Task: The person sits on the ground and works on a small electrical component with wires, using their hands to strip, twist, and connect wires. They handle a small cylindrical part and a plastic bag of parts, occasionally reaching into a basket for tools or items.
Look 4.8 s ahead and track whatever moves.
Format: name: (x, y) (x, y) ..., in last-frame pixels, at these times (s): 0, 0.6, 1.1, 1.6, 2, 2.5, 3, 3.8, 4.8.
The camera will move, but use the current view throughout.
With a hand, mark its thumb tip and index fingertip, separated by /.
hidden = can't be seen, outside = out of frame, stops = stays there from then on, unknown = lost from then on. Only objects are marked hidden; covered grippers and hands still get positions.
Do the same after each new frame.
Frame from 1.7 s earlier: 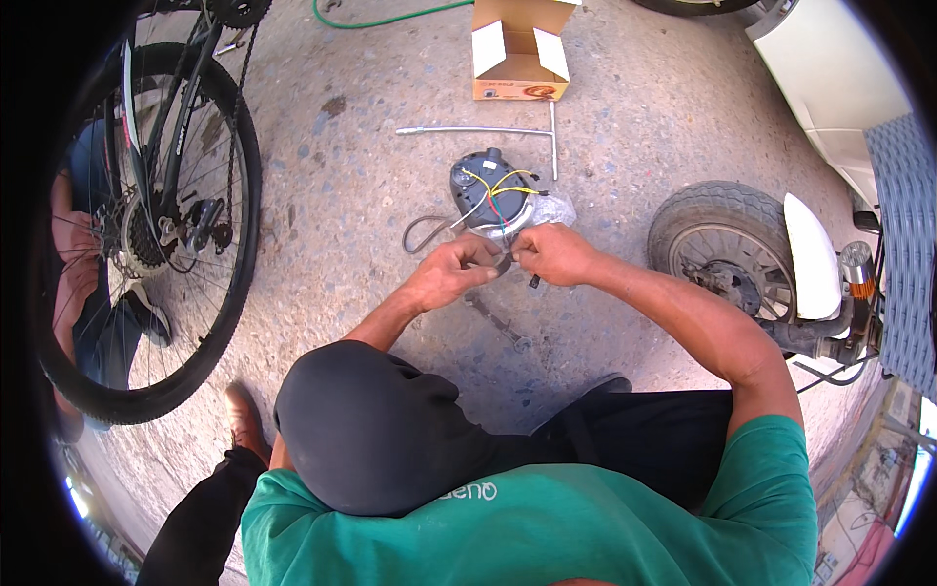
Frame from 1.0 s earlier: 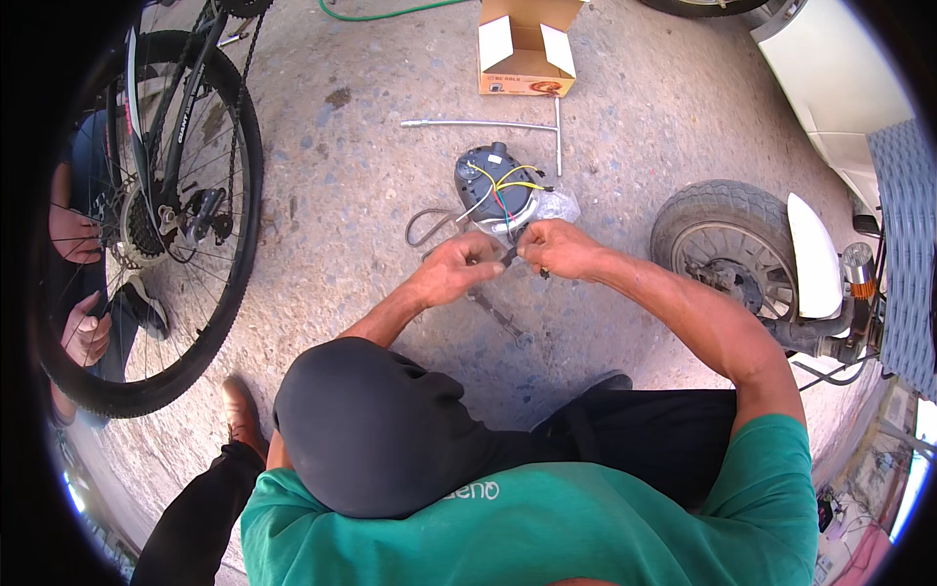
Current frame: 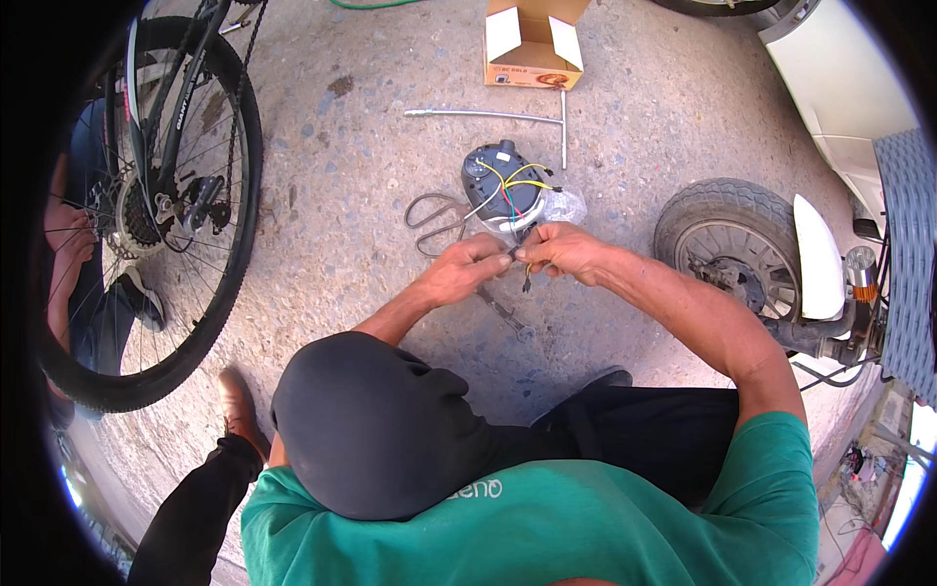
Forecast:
left hand: (506, 262)/(506, 263) (498, 273)/(497, 272) (501, 277)/(499, 278) (501, 278)/(498, 278) (502, 274)/(500, 268) (508, 265)/(504, 255) (512, 273)/(505, 276) (526, 302)/(525, 313) (509, 289)/(505, 300)
right hand: (514, 254)/(523, 255) (523, 253)/(518, 259) (517, 259)/(521, 264) (520, 254)/(519, 260) (516, 257)/(520, 260) (515, 258)/(517, 262) (513, 261)/(514, 265) (504, 236)/(509, 237) (514, 230)/(513, 239)

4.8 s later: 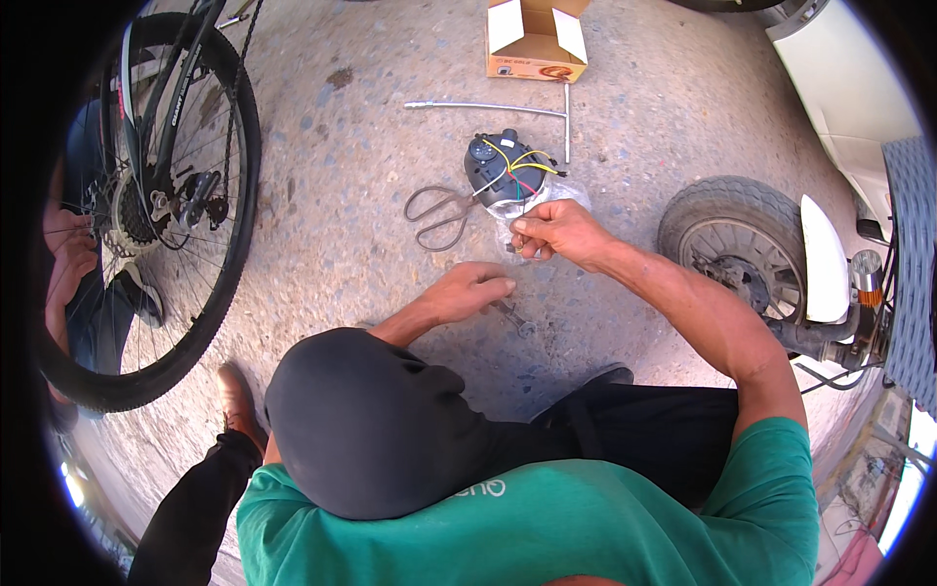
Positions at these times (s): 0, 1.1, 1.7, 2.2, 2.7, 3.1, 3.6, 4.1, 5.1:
left hand: (510, 285)/(506, 295) (500, 240)/(501, 237) (502, 247)/(503, 236) (502, 253)/(498, 246) (505, 243)/(499, 241) (503, 207)/(504, 214) (510, 206)/(511, 209) (525, 183)/(515, 184) (503, 156)/(502, 153)
right hand: (516, 224)/(515, 234) (518, 209)/(511, 217) (514, 227)/(513, 228) (524, 215)/(519, 221) (532, 225)/(537, 209) (529, 218)/(529, 215) (519, 218)/(524, 216) (536, 191)/(542, 190) (539, 133)/(540, 146)

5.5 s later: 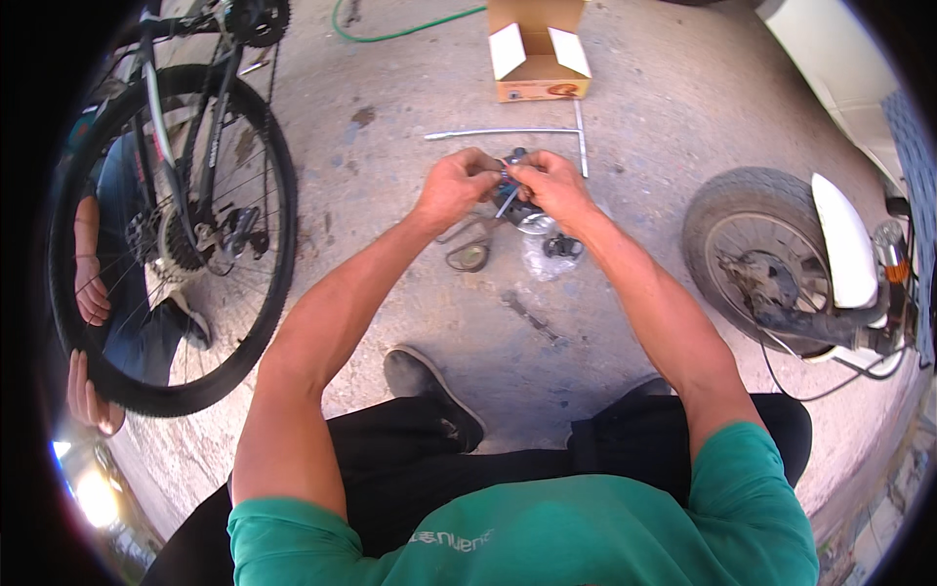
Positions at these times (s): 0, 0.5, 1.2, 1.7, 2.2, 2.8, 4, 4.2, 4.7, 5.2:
black round headlight unit with colored wires: (524, 198) (515, 195) (515, 194) (509, 188) (510, 188) (509, 188) (513, 192) (513, 192) (511, 192) (504, 190)
left hand: (498, 177)/(499, 176) (505, 182)/(504, 170) (506, 180)/(498, 175) (487, 178)/(492, 186) (487, 177)/(491, 186) (487, 181)/(489, 192) (487, 188)/(490, 174) (488, 192)/(493, 180) (490, 186)/(488, 188) (471, 179)/(472, 179)
right hand: (512, 168)/(516, 174) (520, 171)/(520, 174) (513, 173)/(512, 178) (498, 183)/(500, 185) (503, 180)/(502, 182) (496, 191)/(499, 190) (502, 180)/(498, 185) (500, 182)/(496, 187) (502, 187)/(502, 188) (502, 189)/(502, 189)

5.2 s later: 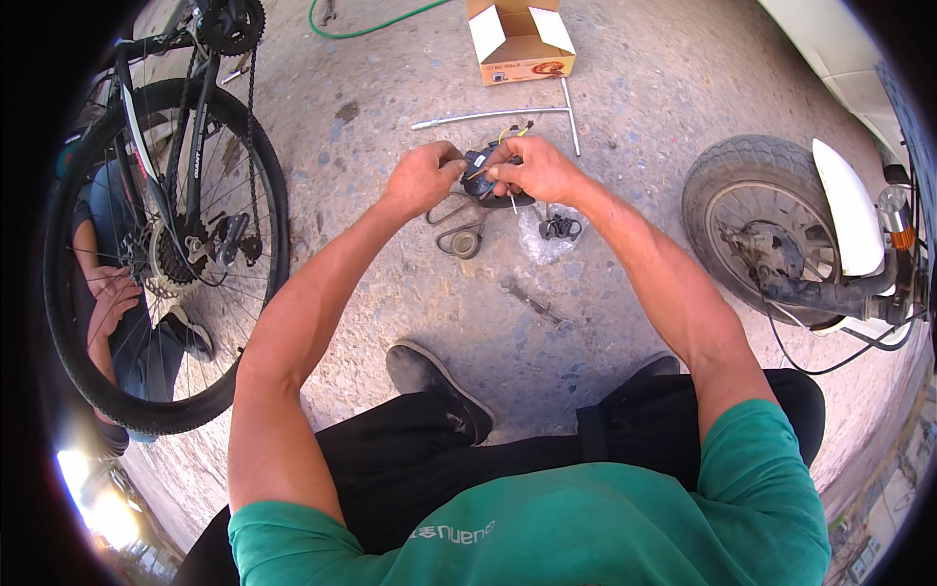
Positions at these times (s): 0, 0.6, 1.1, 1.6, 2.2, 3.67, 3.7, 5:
left hand: (460, 165)/(462, 166) (477, 178)/(476, 168) (484, 172)/(492, 185) (473, 178)/(475, 160) (480, 172)/(480, 176) (474, 167)/(469, 160) (475, 171)/(472, 160) (480, 174)/(481, 159)

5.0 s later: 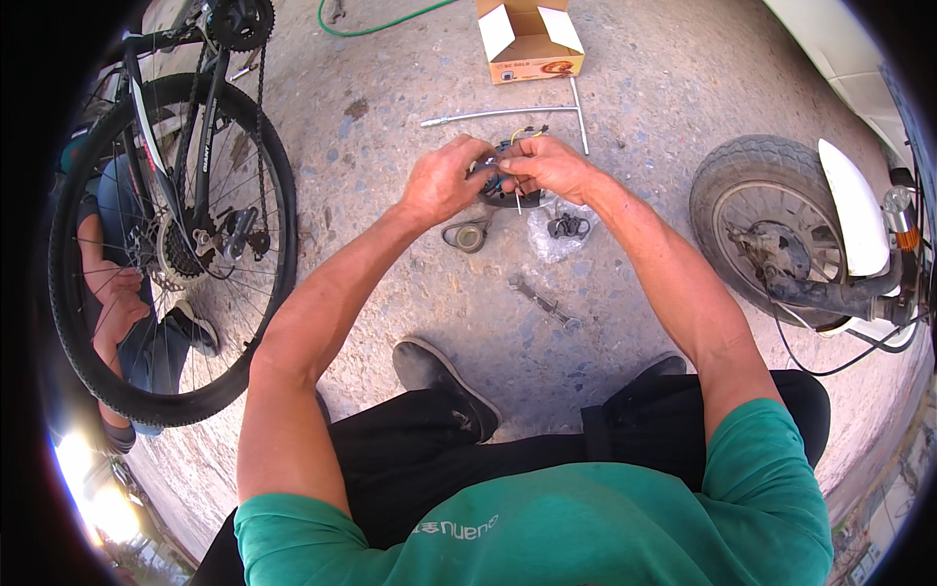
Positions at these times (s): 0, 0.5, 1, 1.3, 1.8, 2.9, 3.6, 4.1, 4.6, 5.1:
left hand: (490, 172)/(490, 156) (489, 170)/(491, 163) (486, 158)/(488, 181) (481, 164)/(476, 159) (492, 173)/(487, 170) stops

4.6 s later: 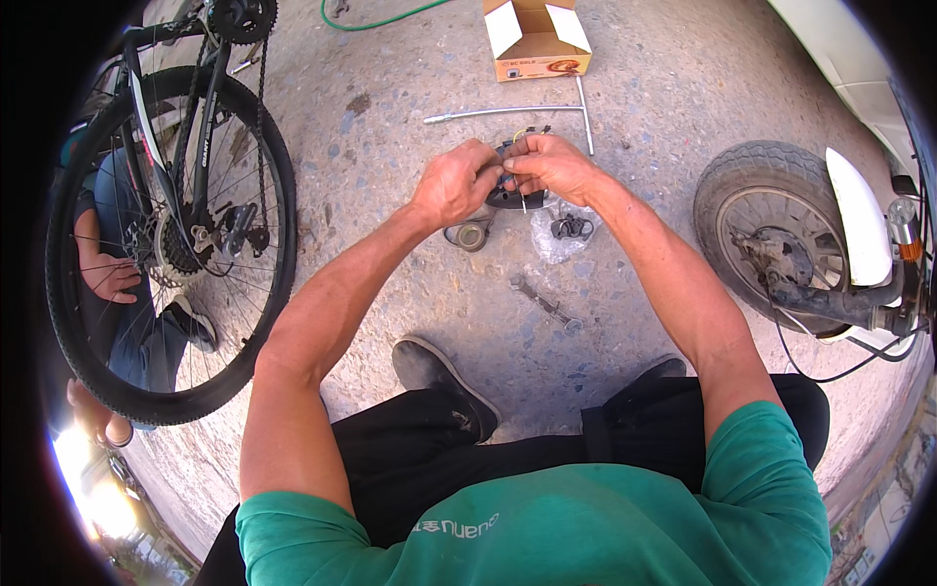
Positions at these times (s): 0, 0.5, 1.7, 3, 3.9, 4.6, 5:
left hand: (495, 171)/(494, 164) (499, 167)/(495, 168) (501, 175)/(503, 165) (523, 187)/(525, 206) (530, 194)/(522, 205) (523, 175)/(527, 172) (534, 173)/(532, 162)
right hand: (506, 162)/(506, 160) (508, 164)/(507, 161) (517, 165)/(515, 162) (536, 189)/(537, 195) (534, 184)/(530, 185) (536, 182)/(530, 180) (545, 169)/(541, 171)

